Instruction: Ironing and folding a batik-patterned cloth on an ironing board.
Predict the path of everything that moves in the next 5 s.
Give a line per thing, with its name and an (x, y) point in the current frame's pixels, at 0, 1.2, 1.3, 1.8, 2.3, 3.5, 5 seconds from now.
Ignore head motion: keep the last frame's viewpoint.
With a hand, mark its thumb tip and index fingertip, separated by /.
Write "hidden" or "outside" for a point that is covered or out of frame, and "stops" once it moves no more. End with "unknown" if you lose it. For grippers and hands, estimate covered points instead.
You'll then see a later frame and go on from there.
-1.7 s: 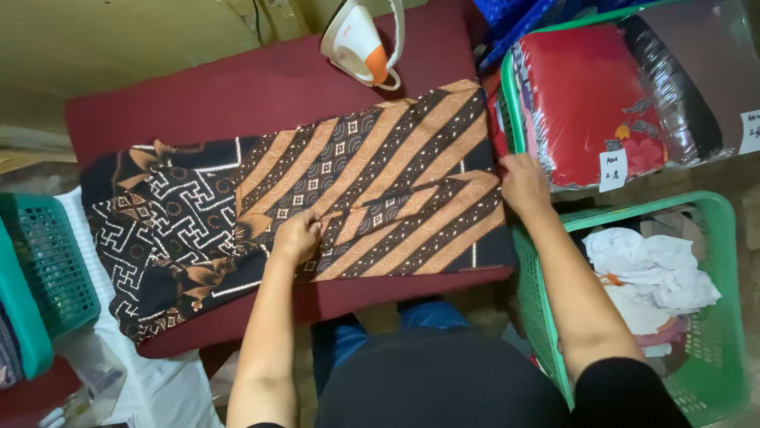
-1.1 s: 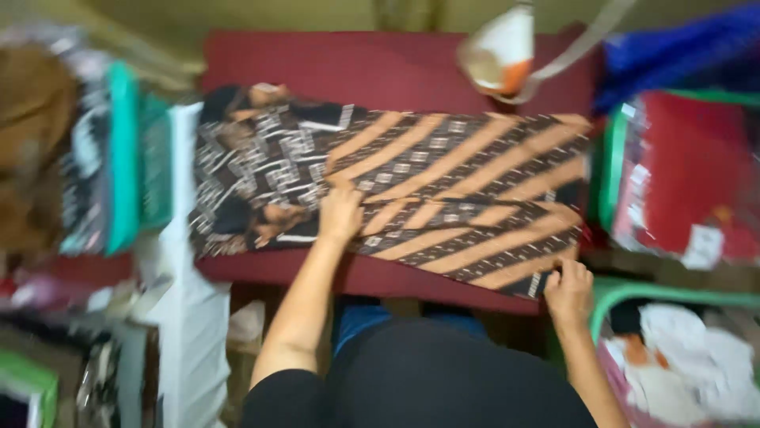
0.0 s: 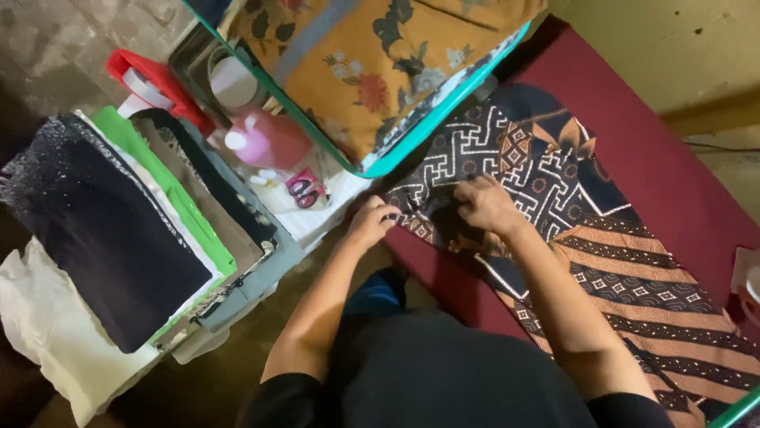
black and brown batik shirt: (576, 244) (561, 243) (565, 243) (559, 238) (559, 239) (575, 274) (584, 277)
left hand: (393, 223)/(398, 214) (383, 204)/(380, 207) (383, 203)/(378, 205) (379, 199)/(372, 201) (374, 196)/(367, 192) (416, 200)/(425, 204) (473, 261)/(483, 226)
right hand: (465, 208)/(458, 192) (690, 119)/(684, 116) (687, 110)/(685, 108) (703, 97)/(699, 83) (677, 99)/(674, 97) (566, 325)/(573, 325) (544, 212)/(552, 210)

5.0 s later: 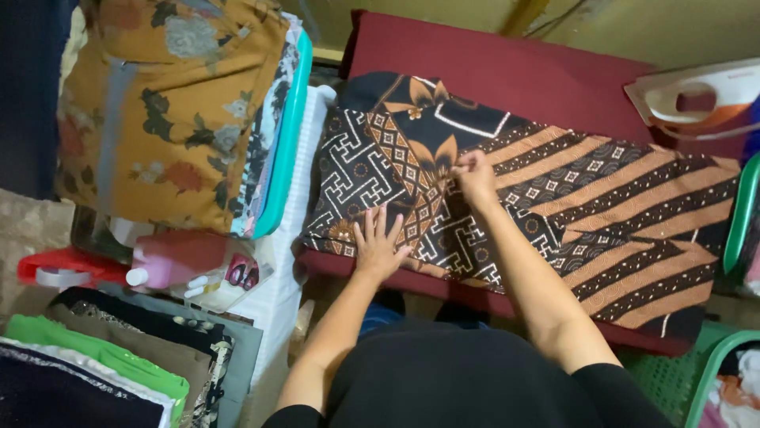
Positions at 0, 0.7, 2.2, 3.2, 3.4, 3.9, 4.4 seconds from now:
black and brown batik shirt: (517, 208) (500, 197) (488, 195) (467, 188) (470, 189) (457, 173) (493, 221)
left hand: (409, 249)/(400, 214) (351, 139)/(342, 131) (346, 140)/(345, 134) (343, 132)/(338, 131) (340, 135)/(336, 133) (325, 131)/(317, 125) (332, 131)/(327, 124)
right hand: (449, 170)/(457, 163) (469, 91)/(466, 83) (458, 120)/(455, 115) (478, 30)/(451, 32) (448, 20)/(435, 23) outside (376, 278)/(375, 273)

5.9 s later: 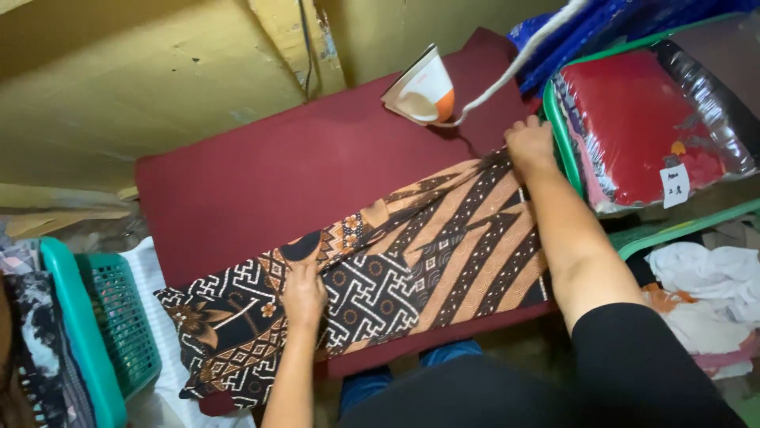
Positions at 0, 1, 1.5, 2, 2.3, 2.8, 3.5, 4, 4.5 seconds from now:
black and brown batik shirt: (362, 273) (388, 277) (382, 287) (360, 296) (338, 298) (338, 305) (211, 371) (263, 340) (282, 313)
left hand: (315, 275)/(314, 263) (299, 318)/(299, 292) (333, 323)/(331, 306) (335, 325)/(336, 310) (255, 358)/(244, 352) (247, 374)/(234, 370) (140, 410)/(162, 394) (175, 315)/(175, 312) (170, 282)/(177, 280)
right hand: (513, 146)/(511, 134) (591, 240)/(590, 223) (594, 255)/(591, 246) (545, 258)/(536, 245) (418, 282)/(404, 278) (291, 368)/(281, 366) outside/(140, 416) outside outside

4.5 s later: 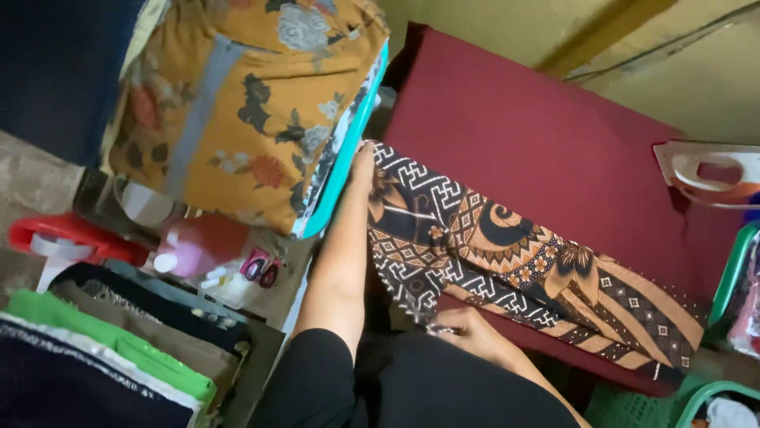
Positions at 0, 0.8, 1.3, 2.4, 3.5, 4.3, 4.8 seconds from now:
black and brown batik shirt: (528, 264) (539, 269) (534, 263) (521, 269) (531, 287) (473, 298) (468, 308)
left hand: (374, 144)/(374, 145) (450, 299)/(456, 289) (381, 248)/(394, 259) (374, 195)/(363, 187) (346, 277)/(349, 278) (356, 284)/(348, 277) (346, 285)/(334, 271)
right hand: (437, 336)/(427, 324) (469, 292)/(472, 276) (406, 338)/(404, 326) (555, 258)/(553, 255) (440, 205)/(443, 191) (405, 174)/(395, 170) (402, 169)/(399, 167)

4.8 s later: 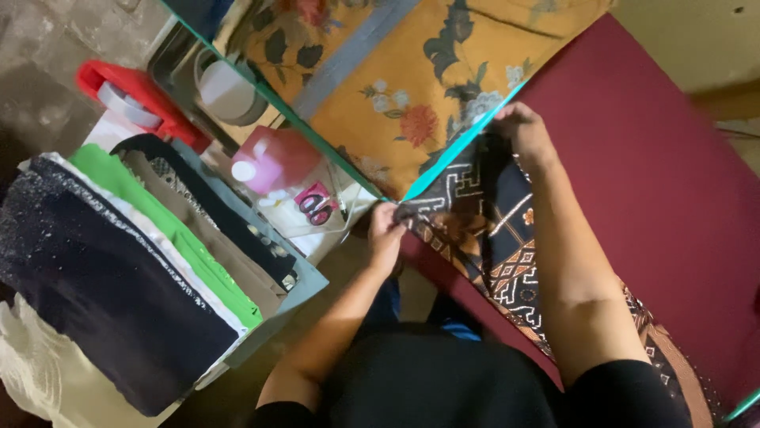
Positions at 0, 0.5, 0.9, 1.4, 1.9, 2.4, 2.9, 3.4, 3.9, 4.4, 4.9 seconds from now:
black and brown batik shirt: (528, 279) (572, 282) (565, 283) (562, 291) (563, 289) (560, 287) (555, 286) (547, 278) (560, 282) (558, 270) (558, 270)
left hand: (404, 224)/(397, 206) (442, 147)/(441, 143) (438, 116)/(434, 124) (444, 119)/(438, 118) (442, 131)/(456, 120) (429, 123)/(433, 121) (417, 127)/(418, 127) (422, 149)/(437, 140) (477, 195)/(486, 170) (523, 273)/(532, 236) (540, 270)/(549, 239)
right hand: (503, 123)/(503, 119) (523, 222)/(525, 212) (531, 220)/(545, 207) (530, 223)/(537, 217) (488, 248)/(502, 249) (481, 280)/(490, 275) (479, 281)/(487, 274) (580, 294)/(592, 293) (607, 297)/(607, 304) (611, 296)/(627, 295) (659, 325)/(683, 318)

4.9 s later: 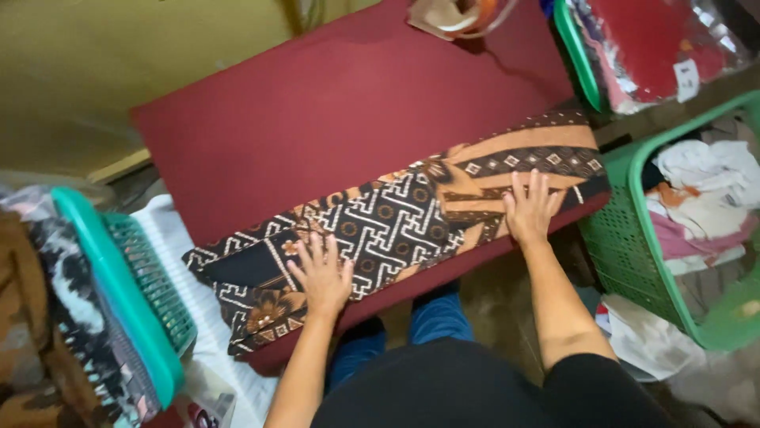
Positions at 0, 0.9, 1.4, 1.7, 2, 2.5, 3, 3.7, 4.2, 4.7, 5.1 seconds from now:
black and brown batik shirt: (404, 226) (404, 226) (404, 226) (404, 226) (404, 226) (404, 226) (420, 214) (310, 255) (205, 280) stops
white and orange iron: (454, 15) outside (377, 163) (311, 209) (242, 206) (240, 205) (318, 280) (279, 282) (307, 272) (323, 246) (343, 226)
left hand: (348, 261)/(326, 235) (360, 240)/(332, 222) (309, 223)/(275, 209) (301, 233)/(263, 222) (303, 250)/(266, 237) (267, 270)/(242, 262) (262, 278)/(260, 277) (207, 280)/(196, 274) (248, 249)/(240, 232) (278, 241)/(251, 224) (297, 245)/(269, 228)
right hand: (507, 195)/(518, 172) (504, 23)/(522, 5) (391, 159)/(393, 137) (323, 207)/(319, 194) (253, 201)/(242, 188) (248, 204)/(241, 190) (335, 287)/(328, 275) (287, 285)/(284, 276) (319, 278)/(316, 270) (337, 250)/(340, 238) (355, 231)/(357, 217)

